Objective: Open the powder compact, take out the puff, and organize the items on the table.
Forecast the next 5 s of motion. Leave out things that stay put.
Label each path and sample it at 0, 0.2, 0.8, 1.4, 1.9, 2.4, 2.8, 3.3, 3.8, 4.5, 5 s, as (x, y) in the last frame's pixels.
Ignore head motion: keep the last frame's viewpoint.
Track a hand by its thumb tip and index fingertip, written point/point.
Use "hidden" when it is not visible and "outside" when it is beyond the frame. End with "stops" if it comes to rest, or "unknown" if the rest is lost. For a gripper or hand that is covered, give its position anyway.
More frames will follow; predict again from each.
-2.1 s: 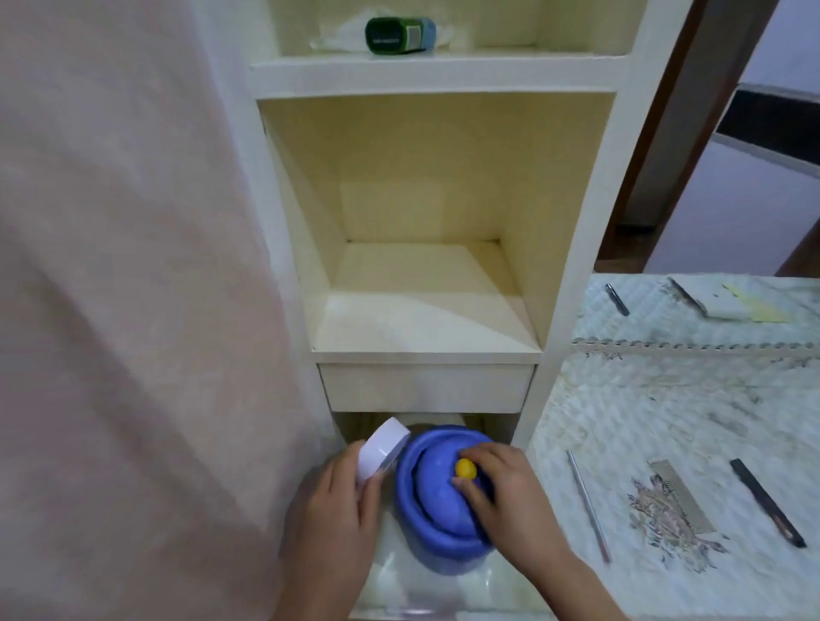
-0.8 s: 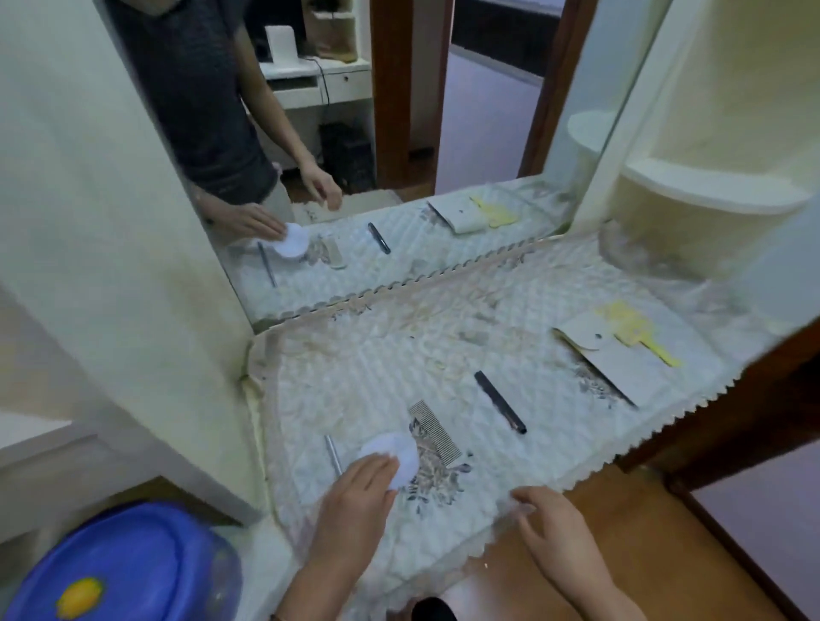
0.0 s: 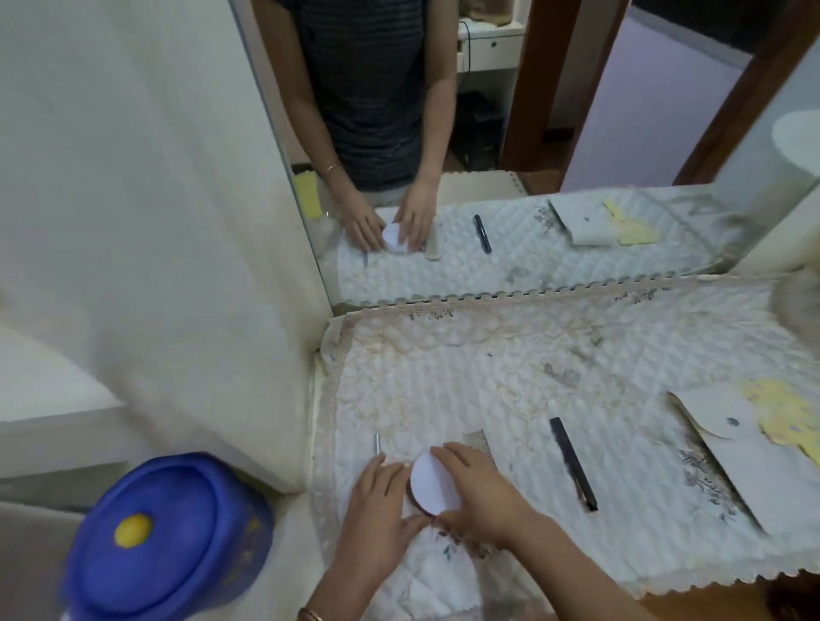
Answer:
thin silver lip brush: (378, 443) (378, 443) (378, 443) (378, 443) (386, 483) (408, 475) (397, 508) (516, 477) (533, 475) (527, 450) (527, 450)
small silver brush cap: hidden hidden hidden hidden hidden (424, 450) (541, 379) (551, 453) (541, 460) stops
black makeup pencil: (573, 464) (573, 464) (573, 464) (573, 464) (573, 464) (573, 464) (573, 464) (573, 464) (573, 464) (584, 456) (593, 462)
black pencil cap: hidden hidden hidden hidden hidden hidden hidden hidden hidden (587, 420) (645, 390)
left hand: (441, 516)/(414, 460) (452, 518)/(417, 444) (456, 529)/(423, 456) (445, 498)/(414, 441) (394, 484)/(381, 486) (408, 474)/(408, 475) (401, 510)/(407, 515) (518, 458)/(515, 453) (530, 466)/(536, 471) (596, 460)/(602, 466) (591, 497)/(588, 496)
right hand: (429, 507)/(432, 432) (421, 492)/(437, 439) (431, 405)/(471, 436) (444, 394)/(450, 430) (474, 419)/(465, 424) (420, 428)/(417, 435) (534, 364)/(535, 363) (543, 450)/(547, 445) (543, 442)/(535, 437) (581, 430)/(582, 431) (636, 384)/(634, 389)

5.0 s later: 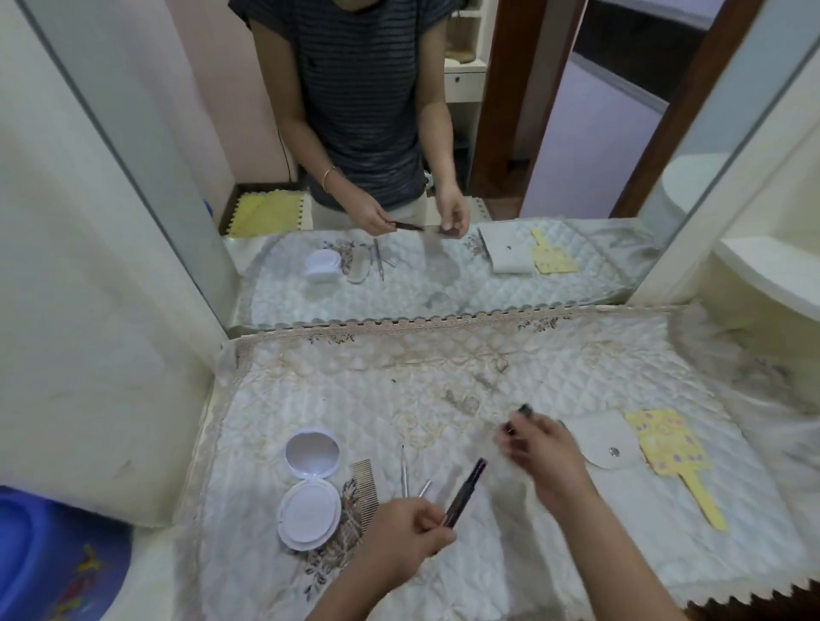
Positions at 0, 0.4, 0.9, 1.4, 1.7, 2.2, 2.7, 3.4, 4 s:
black makeup pencil: (464, 494) (443, 496) (443, 506) (440, 498) stops
black pencil cap: (518, 420) (502, 448) (456, 480) (443, 483) stops
white snap brush pouch: (621, 484) (621, 484) (621, 484) (621, 484) (621, 484) (624, 483) (625, 486) (609, 467) (589, 501)
left hand: (456, 532)/(447, 531) (449, 522)/(448, 524) (438, 493)/(436, 509) (423, 501)/(413, 520) (423, 504)/(411, 513) (556, 503)/(552, 482) (635, 468)/(596, 454) (622, 492)/(580, 458) (598, 505)/(577, 481)
right hand: (509, 414)/(506, 419) (492, 452)/(496, 445) (454, 485)/(454, 467) (432, 482)/(438, 455) (449, 488)/(457, 455) (629, 487)/(635, 464) (634, 459)/(633, 414) (614, 396)/(623, 386) (595, 458)/(612, 448)

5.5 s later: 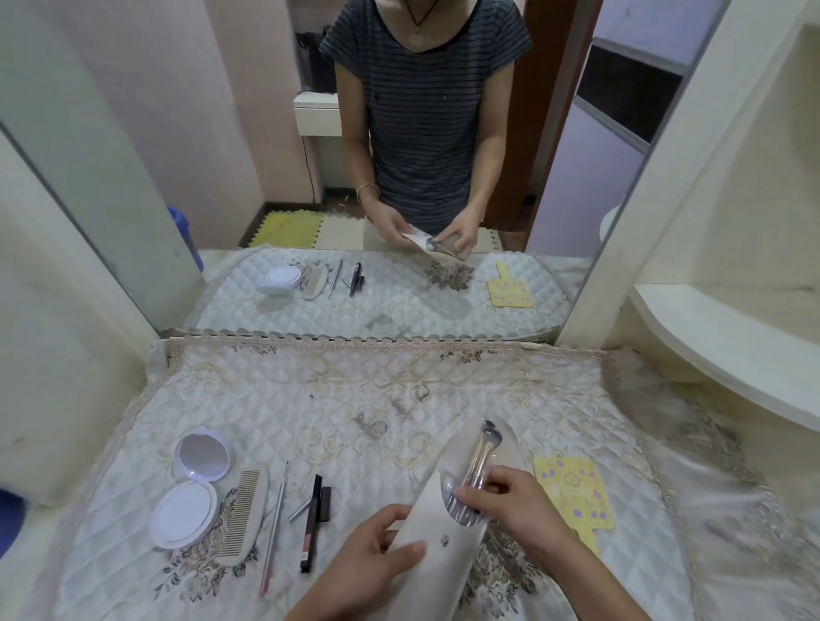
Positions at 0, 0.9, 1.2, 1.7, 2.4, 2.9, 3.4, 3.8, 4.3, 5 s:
white snap brush pouch: (438, 548) (336, 532) (368, 539) (400, 543) (366, 537) (393, 540) (390, 538) (393, 541) (367, 529) (366, 496)
pair of silver makeup brushes: (478, 461) (410, 494) stops
small silver makeup brush: hidden hidden (400, 469) (448, 470) (444, 507) stops
left hand: (430, 555)/(429, 523) (335, 526)/(320, 507) (364, 540)/(358, 510) (389, 552)/(387, 520) (359, 551)/(357, 522) (388, 516)/(397, 510) (390, 497)/(397, 501) (389, 520)/(390, 509) (365, 495)/(346, 473) (385, 508)/(373, 470)
right hand: (450, 495)/(456, 492) (406, 513)/(415, 513) (395, 472)/(399, 458) (478, 418)/(481, 419) (425, 426)/(440, 404) (400, 492)/(391, 483) (394, 505)/(391, 502) (383, 532)/(392, 505) (373, 509)/(380, 489) (492, 586)/(500, 569)

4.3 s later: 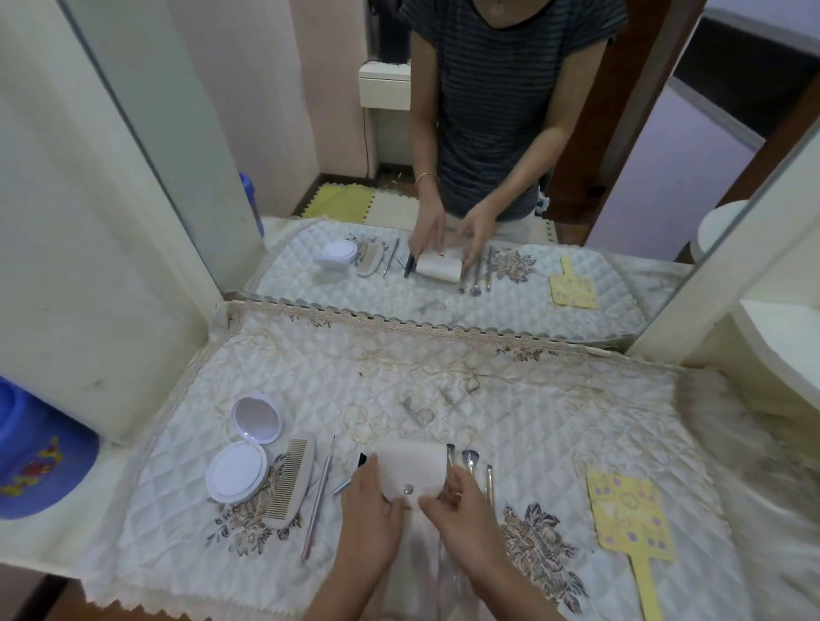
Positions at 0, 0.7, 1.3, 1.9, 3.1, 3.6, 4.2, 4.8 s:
thin silver lip brush: (318, 501) (318, 501) (318, 501) (318, 501) (318, 501) (318, 501) (318, 501) (355, 467)
small silver brush cap: (342, 487) (342, 487) (342, 487) (342, 487) (342, 487) (342, 487) (342, 487) (355, 497)
black makeup pencil: (361, 461) (361, 461) (361, 461) (361, 461) (361, 461) (351, 498) (360, 502) (360, 502)
white snap brush pouch: (413, 519) (410, 483) (407, 498) stops
yellow hand mirror: (630, 522) (630, 522) (649, 524) (532, 499) stops
left hand: (411, 484)/(392, 457) (428, 498)/(417, 457) (513, 536)/(505, 499) (463, 541)/(470, 490) (423, 540)/(406, 498) (345, 491)/(331, 498) (314, 502)/(312, 506) (350, 505)/(341, 484)
right hand: (418, 499)/(427, 480) (534, 597)/(541, 579) (616, 561)/(627, 531) (527, 541)/(537, 513) (466, 538)/(469, 488) (347, 513)/(364, 516) (369, 522)/(374, 470) (363, 535)/(374, 482)

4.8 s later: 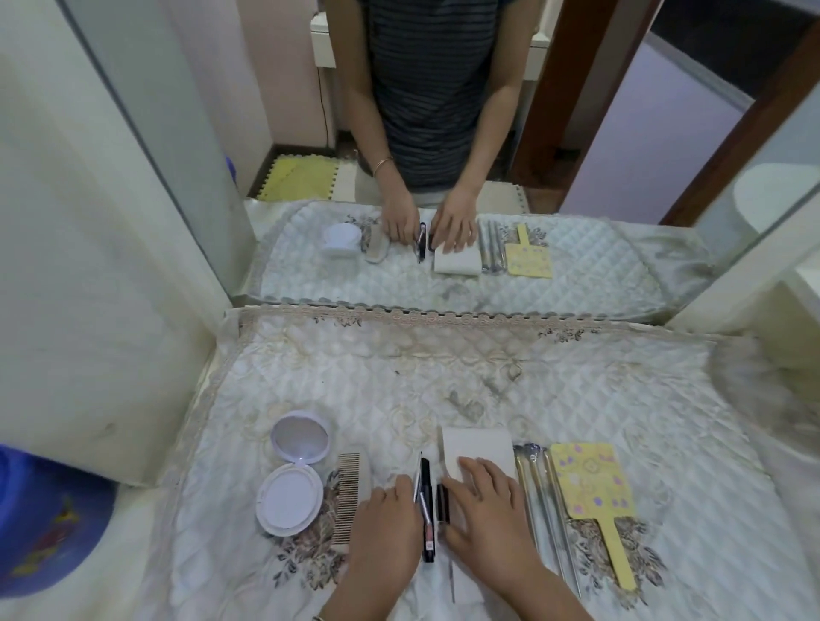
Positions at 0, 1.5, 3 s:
round white powder compact: (290, 495) (290, 495) (346, 498)
thin silver lip brush: (419, 476) (408, 522) (408, 522)
pale comb: (351, 499) (382, 475) (387, 510)
left hand: (423, 517)/(406, 495) (367, 557)/(385, 469) (377, 528)/(330, 486)
right hand: (441, 546)/(441, 489) (475, 500)/(473, 485) (464, 524)/(469, 487)

